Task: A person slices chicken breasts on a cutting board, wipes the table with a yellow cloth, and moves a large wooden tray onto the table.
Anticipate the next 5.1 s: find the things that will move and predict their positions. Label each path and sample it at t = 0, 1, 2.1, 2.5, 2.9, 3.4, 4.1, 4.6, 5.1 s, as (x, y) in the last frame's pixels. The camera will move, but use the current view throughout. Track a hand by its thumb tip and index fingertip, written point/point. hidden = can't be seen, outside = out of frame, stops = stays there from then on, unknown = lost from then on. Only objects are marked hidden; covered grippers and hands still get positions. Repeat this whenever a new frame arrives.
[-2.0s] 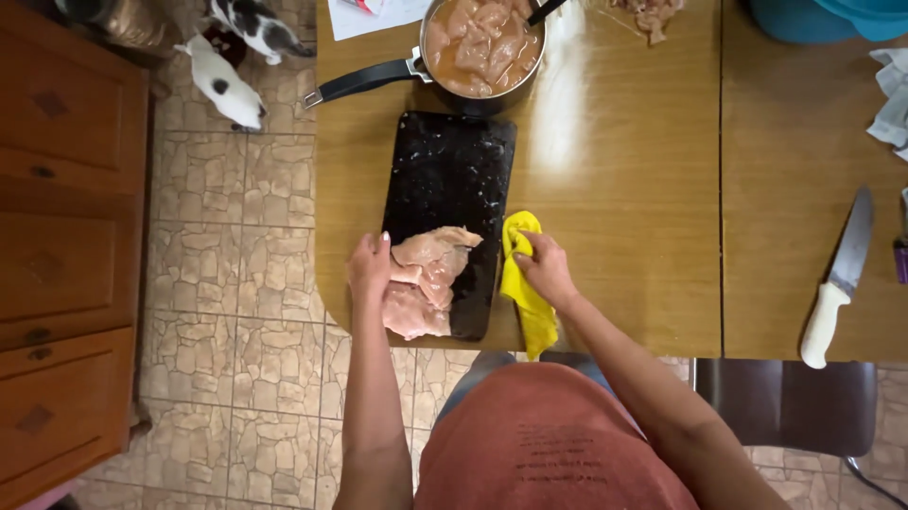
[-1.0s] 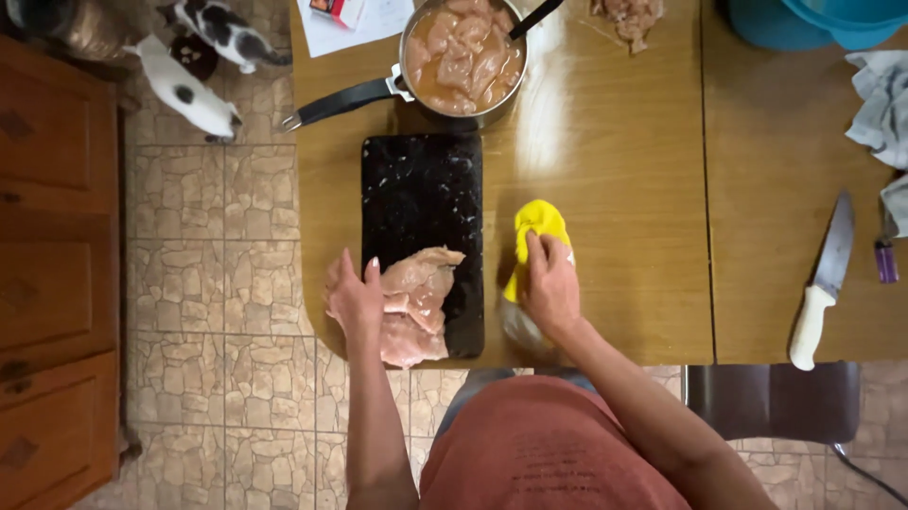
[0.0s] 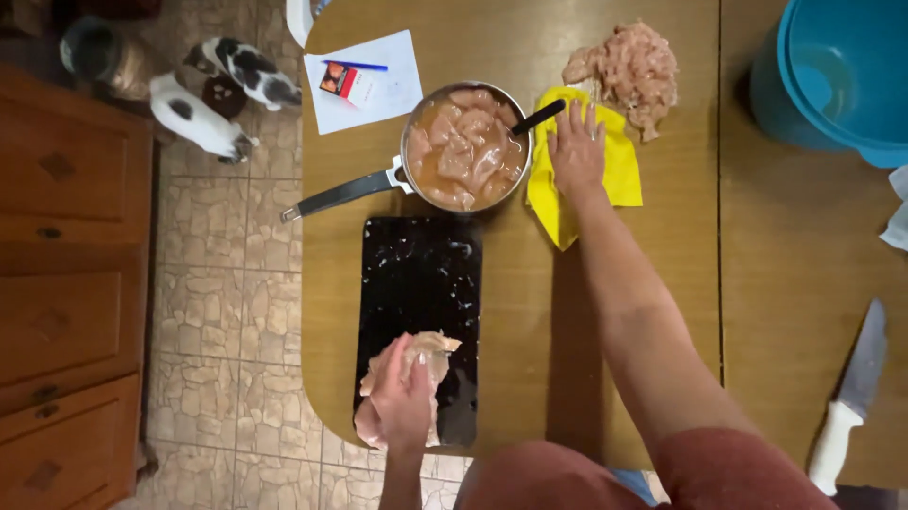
yellow cloth: (579, 167) (687, 475) (791, 316) (620, 311) (781, 388) (680, 269) (805, 379) (591, 372) (624, 307)
left hand: (418, 363)/(407, 336) (525, 366)/(524, 342) (552, 363)/(550, 338) (573, 345)/(571, 321) (635, 334)/(637, 307) (581, 351)/(578, 325) (604, 375)/(605, 349) (538, 397)/(536, 374) (448, 431)/(440, 410)
right hand: (551, 134)/(560, 107) (662, 443)/(663, 412) (736, 277)/(773, 252) (566, 331)/(563, 293) (716, 356)/(737, 328) (603, 249)/(620, 215) (738, 349)/(763, 322) (545, 363)/(541, 339) (572, 269)/(582, 236)

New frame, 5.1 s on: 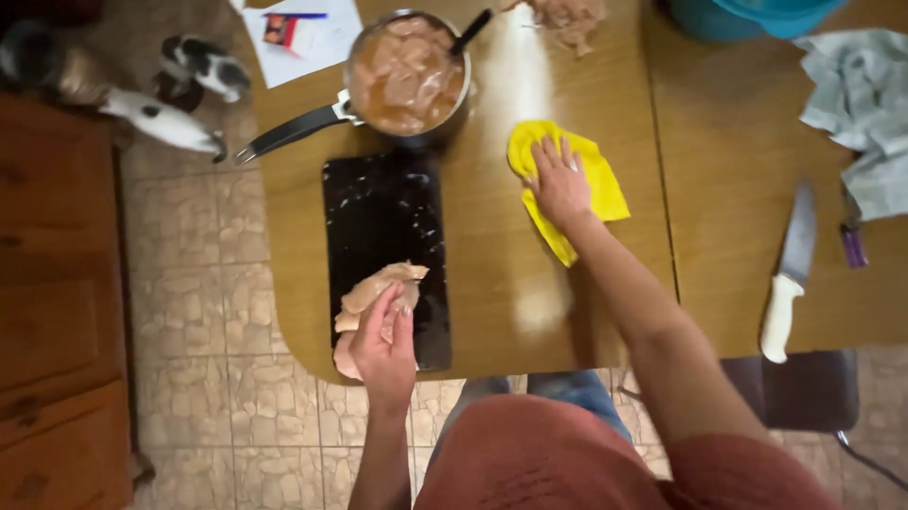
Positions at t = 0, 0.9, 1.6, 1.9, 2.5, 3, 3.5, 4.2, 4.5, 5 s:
yellow cloth: (566, 186) (620, 293) (621, 218) stops
steel saucepan of chicken pieces: (409, 78) (409, 78) (409, 78) (410, 78) (477, 93) (516, 144) stops
black-handled stirring utensil: (470, 33) (470, 33) (455, 47) (461, 50) (498, 70) (547, 135) (520, 155) (533, 128) (527, 154) (557, 132)
left hand: (408, 308)/(398, 287) (415, 295)/(405, 273) (346, 142)/(312, 96) (313, 123)/(315, 117) (377, 131)/(382, 129) (408, 168)/(417, 174) (412, 174)/(418, 178) stops
right hand: (525, 183)/(530, 148) (598, 294)/(583, 273) (462, 48)/(470, 27) (475, 48)/(478, 45) (523, 81)/(516, 81) (553, 139)/(559, 134) (544, 160)/(549, 166) (562, 129)/(553, 138) (537, 154)/(549, 160) (568, 131)/(573, 127)

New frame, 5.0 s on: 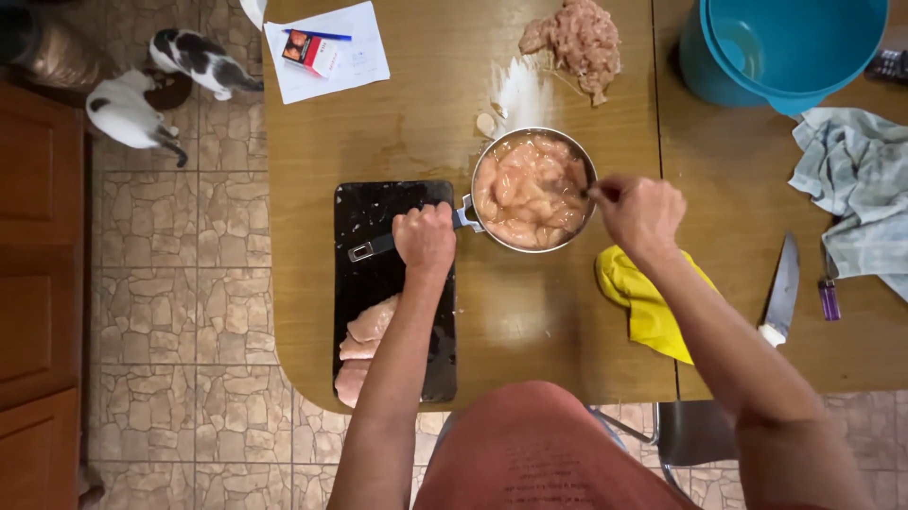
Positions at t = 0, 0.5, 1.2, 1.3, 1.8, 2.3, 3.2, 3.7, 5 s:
black-handled stirring utensil: (582, 191) (556, 194) (555, 230) (548, 229) (567, 178) (564, 207) (561, 189) (521, 168) (578, 156)
right hand: (593, 192)/(597, 188) (551, 196)/(558, 197) (579, 226)/(580, 219) (560, 224)/(565, 221) (580, 177)/(579, 174) (576, 199)/(576, 205) (564, 206)/(575, 193) (535, 176)/(535, 179) (590, 154)/(593, 163)

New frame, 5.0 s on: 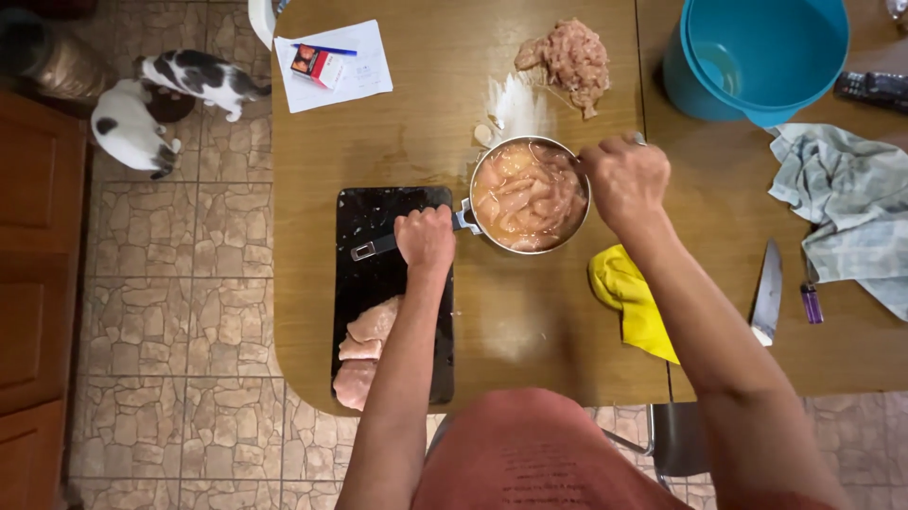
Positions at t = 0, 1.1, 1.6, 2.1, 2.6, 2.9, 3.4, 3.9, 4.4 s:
black-handled stirring utensil: (572, 159) (543, 192) (521, 151) (547, 207) (505, 191) (521, 183) (510, 190) (484, 211) (564, 203)
right hand: (583, 157)/(586, 165) (562, 195)/(562, 177) (546, 163)/(550, 166) (565, 200)/(575, 190) (539, 188)/(549, 189) (557, 173)/(567, 176) (539, 194)/(540, 184) (527, 207)/(535, 200) (588, 202)/(594, 199)

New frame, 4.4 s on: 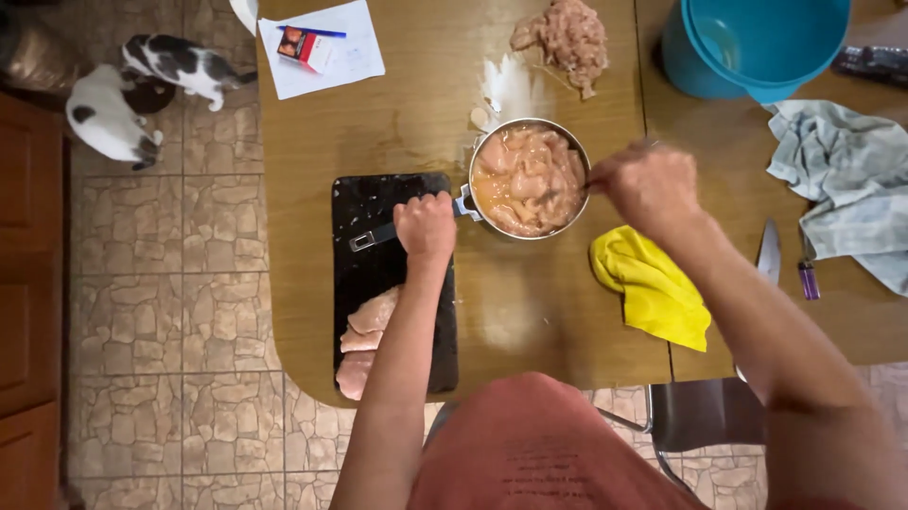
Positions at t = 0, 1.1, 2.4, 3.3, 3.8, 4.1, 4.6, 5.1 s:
yellow cloth: (653, 288) (653, 288) (653, 288) (664, 279) (655, 281) (611, 282) (609, 365) (670, 415)
steel saucepan of chicken pieces: (529, 178) (528, 183) (529, 179) (531, 175) (520, 133) stops
black-handled stirring utensil: (582, 187) (551, 187) (581, 202) (619, 155) stops
left hand: (439, 206)/(443, 210) (435, 211)/(441, 211) (439, 210)/(443, 212) (436, 197)/(442, 202) (435, 172)/(436, 170) (470, 190)/(458, 142) (548, 244)/(523, 211) (478, 302)/(459, 275)
right hand: (591, 186)/(597, 183) (552, 185)/(558, 185) (594, 191)/(606, 199) (625, 277)/(634, 249) (610, 245)/(624, 230) (546, 271)/(550, 250) (538, 371)/(541, 365) (690, 352)/(665, 361)

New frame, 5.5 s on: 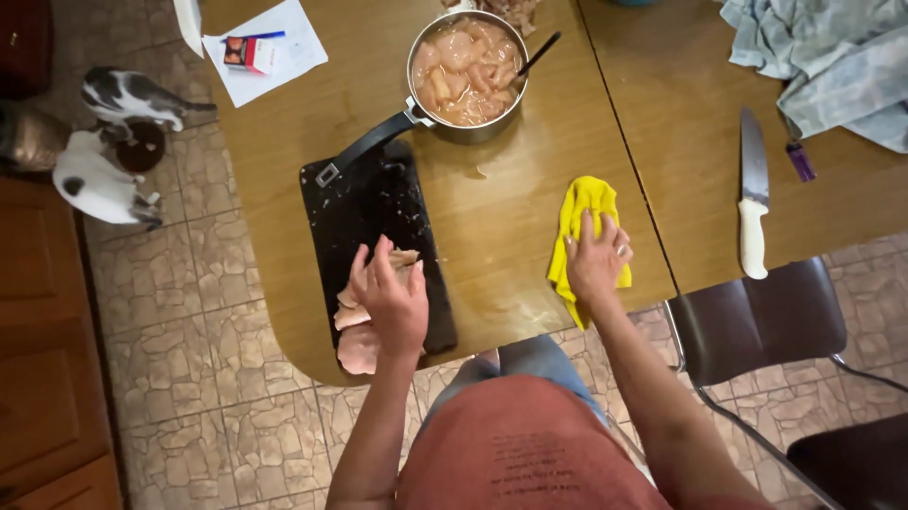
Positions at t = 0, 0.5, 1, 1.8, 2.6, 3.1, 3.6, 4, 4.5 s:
yellow cloth: (586, 244) (510, 331) (571, 322) (722, 234) (495, 282) (503, 191) (473, 268) (503, 241) (504, 172)
left hand: (418, 262)/(387, 237) (496, 245)/(473, 214) (503, 243)/(483, 211) (549, 236)/(528, 204) (451, 299)/(417, 290) (451, 286)/(417, 276) (409, 330)/(379, 326) (430, 299)/(400, 291) (402, 333)/(372, 326)
right hand: (565, 237)/(581, 209) (478, 336)/(474, 304) (572, 327)/(564, 322) (717, 234)/(744, 216) (496, 291)/(479, 280) (509, 209)/(498, 184) (481, 286)/(461, 280) (519, 251)/(515, 238) (468, 188)/(478, 150)

